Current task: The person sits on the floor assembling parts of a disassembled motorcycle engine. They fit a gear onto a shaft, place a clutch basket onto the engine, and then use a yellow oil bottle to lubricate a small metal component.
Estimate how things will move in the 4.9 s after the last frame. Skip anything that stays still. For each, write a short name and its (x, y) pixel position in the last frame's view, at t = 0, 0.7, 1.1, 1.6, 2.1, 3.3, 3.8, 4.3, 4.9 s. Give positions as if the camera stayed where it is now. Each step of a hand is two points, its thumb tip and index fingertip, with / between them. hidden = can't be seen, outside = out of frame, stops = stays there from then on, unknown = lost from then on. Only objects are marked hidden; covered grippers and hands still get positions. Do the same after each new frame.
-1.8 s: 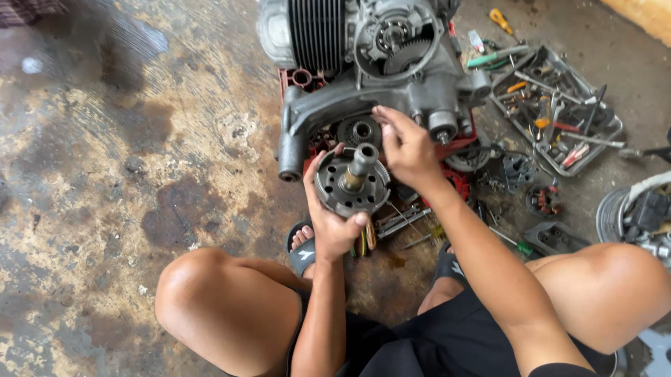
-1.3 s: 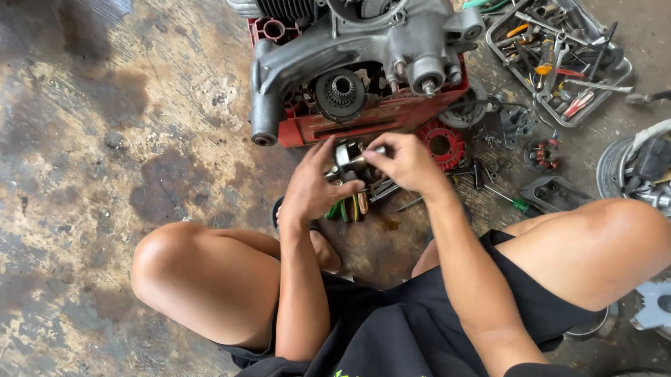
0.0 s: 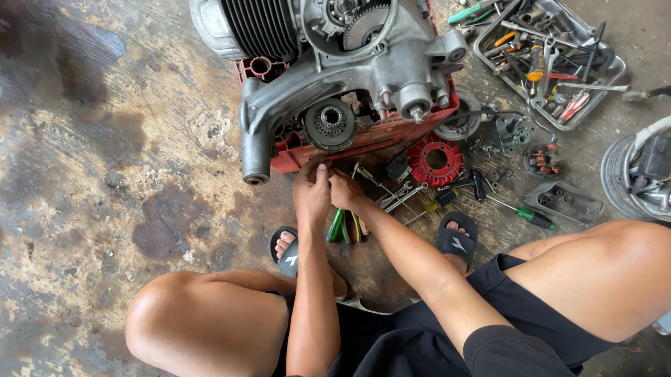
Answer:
left hand: (320, 166)/(321, 158) (366, 147)/(370, 132) (442, 114)/(437, 57) (444, 93)/(435, 60) (432, 106)/(438, 69) (436, 100)/(440, 70) (438, 100)/(441, 69) (446, 100)/(443, 48) (318, 28)/outside
right hand: (325, 186)/(323, 176) (376, 159)/(372, 157) (460, 72)/(474, 40) (448, 74)/(450, 57) (451, 77)/(458, 58) (448, 83)/(445, 81) (442, 84)/(448, 84) (450, 96)/(455, 67) (394, 59)/(398, 10)

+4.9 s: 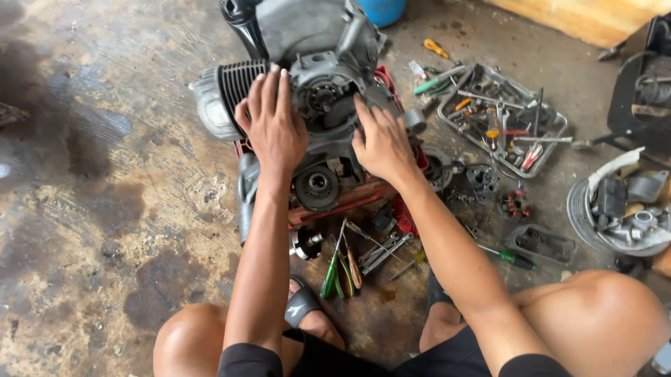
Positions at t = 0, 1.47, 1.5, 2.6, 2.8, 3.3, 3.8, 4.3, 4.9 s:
left hand: (289, 112)/(281, 70) (295, 111)/(290, 69) (295, 111)/(290, 69) (302, 120)/(290, 70) (303, 124)/(288, 75) stops
right hand: (359, 131)/(359, 93) (359, 127)/(355, 90) (359, 127)/(359, 90) (359, 144)/(354, 101) (358, 146)/(345, 107) (366, 142)/(360, 103) (364, 141)/(355, 101) (354, 111)/(355, 99) (358, 105)/(361, 101)

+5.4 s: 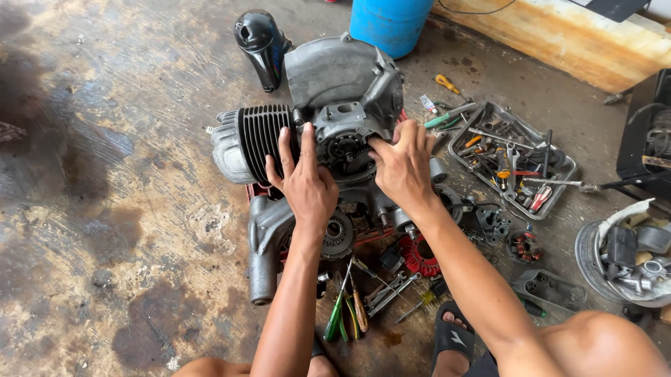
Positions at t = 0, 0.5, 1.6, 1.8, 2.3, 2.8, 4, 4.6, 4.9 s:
left hand: (316, 168)/(306, 124) (356, 164)/(312, 125) (348, 165)/(309, 123) (350, 166)/(310, 122) (349, 165)/(309, 124) (352, 165)/(312, 123) (350, 163)/(311, 122) (320, 160)/(298, 110) (461, 181)/(481, 159)
right hand: (370, 151)/(373, 142) (385, 170)/(371, 148) (385, 170)/(365, 143) (386, 169)/(365, 142) (388, 168)/(371, 143) (387, 170)/(369, 144) (387, 169)/(369, 144) (533, 141)/(529, 107) (639, 157)/(621, 163)

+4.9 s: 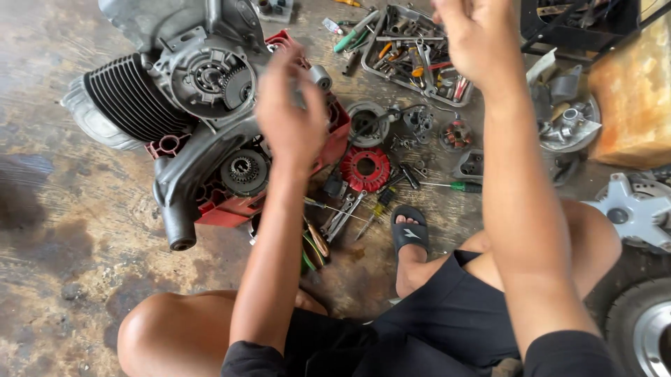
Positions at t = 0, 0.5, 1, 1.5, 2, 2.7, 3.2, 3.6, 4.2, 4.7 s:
long black cable: (375, 120) (375, 120) (375, 120) (376, 134) (374, 128) (360, 157) (346, 156) (344, 144) (343, 160) (317, 179)
left hand: (302, 75)/(295, 43) (366, 172)/(357, 161) (351, 162)/(345, 155) (353, 167)/(352, 158) (348, 180)/(344, 174) (327, 195)/(314, 183) (322, 190)/(318, 185) (322, 193)/(312, 190) (331, 193)/(322, 191) (292, 201)/(280, 200)
right hand: outside/(433, 2) (478, 119)/(473, 121) (454, 145)/(451, 148) (376, 131)/(379, 139) (365, 137)/(369, 137) (341, 167)/(348, 164) (328, 168)/(336, 163) (323, 167)/(333, 162) (330, 169)/(338, 163) (319, 172)/(321, 173)

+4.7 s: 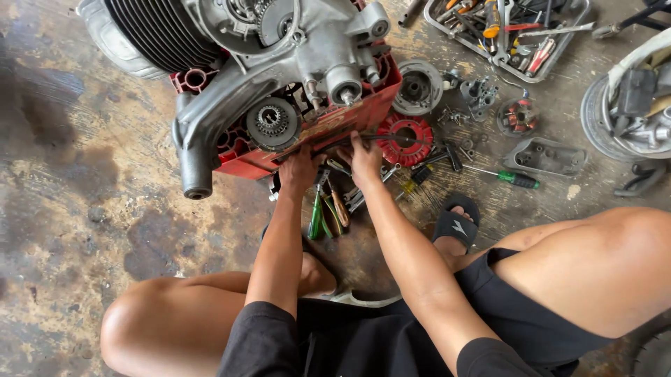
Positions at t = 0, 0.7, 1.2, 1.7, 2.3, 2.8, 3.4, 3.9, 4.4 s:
long black cable: (351, 139) (349, 137) (371, 143) (361, 138) stops
small grey carburetor body: (478, 95) (478, 95) (478, 95) (478, 92) (484, 75) (432, 139) (432, 141) (384, 131) (411, 150)
left hand: (322, 157)/(310, 155) (314, 158)/(310, 156) (368, 149)/(362, 145) (431, 118)/(433, 126) (443, 85)/(433, 91) (396, 120)/(424, 108) (404, 120)/(432, 112) (358, 117)/(397, 111) (387, 126)/(410, 118)
right hand: (355, 131)/(357, 133) (343, 139)/(344, 143) (401, 118)/(397, 122) (470, 109)/(501, 78) (477, 93)/(505, 61) (425, 174)/(461, 125) (430, 174)/(461, 125) (599, 35)/(557, 72) (515, 100)/(493, 95)

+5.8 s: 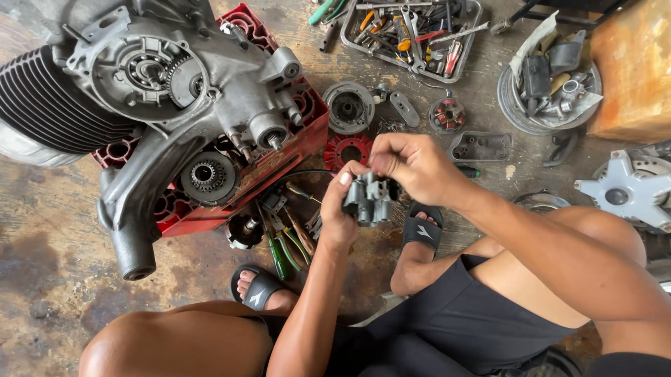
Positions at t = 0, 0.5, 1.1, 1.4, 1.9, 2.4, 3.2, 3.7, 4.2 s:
small grey carburetor body: (370, 197) (365, 205) (359, 205) (354, 204) (352, 215) (344, 244) (350, 203) (356, 188) (363, 178)
left hand: (348, 177)/(372, 173) (337, 185)/(379, 176) (323, 176)/(372, 179) (325, 176)/(368, 178) (327, 196)/(372, 189) (317, 227)/(376, 238) (318, 175)/(369, 184) (322, 156)/(365, 165) (321, 147)/(355, 160)
right hand: (369, 159)/(377, 174) (387, 162)/(375, 177) (375, 181)/(378, 185) (358, 197)/(371, 199) (367, 211)/(364, 219) (359, 275)/(362, 271) (355, 220)/(361, 202) (363, 165)/(374, 178) (370, 139)/(373, 159)

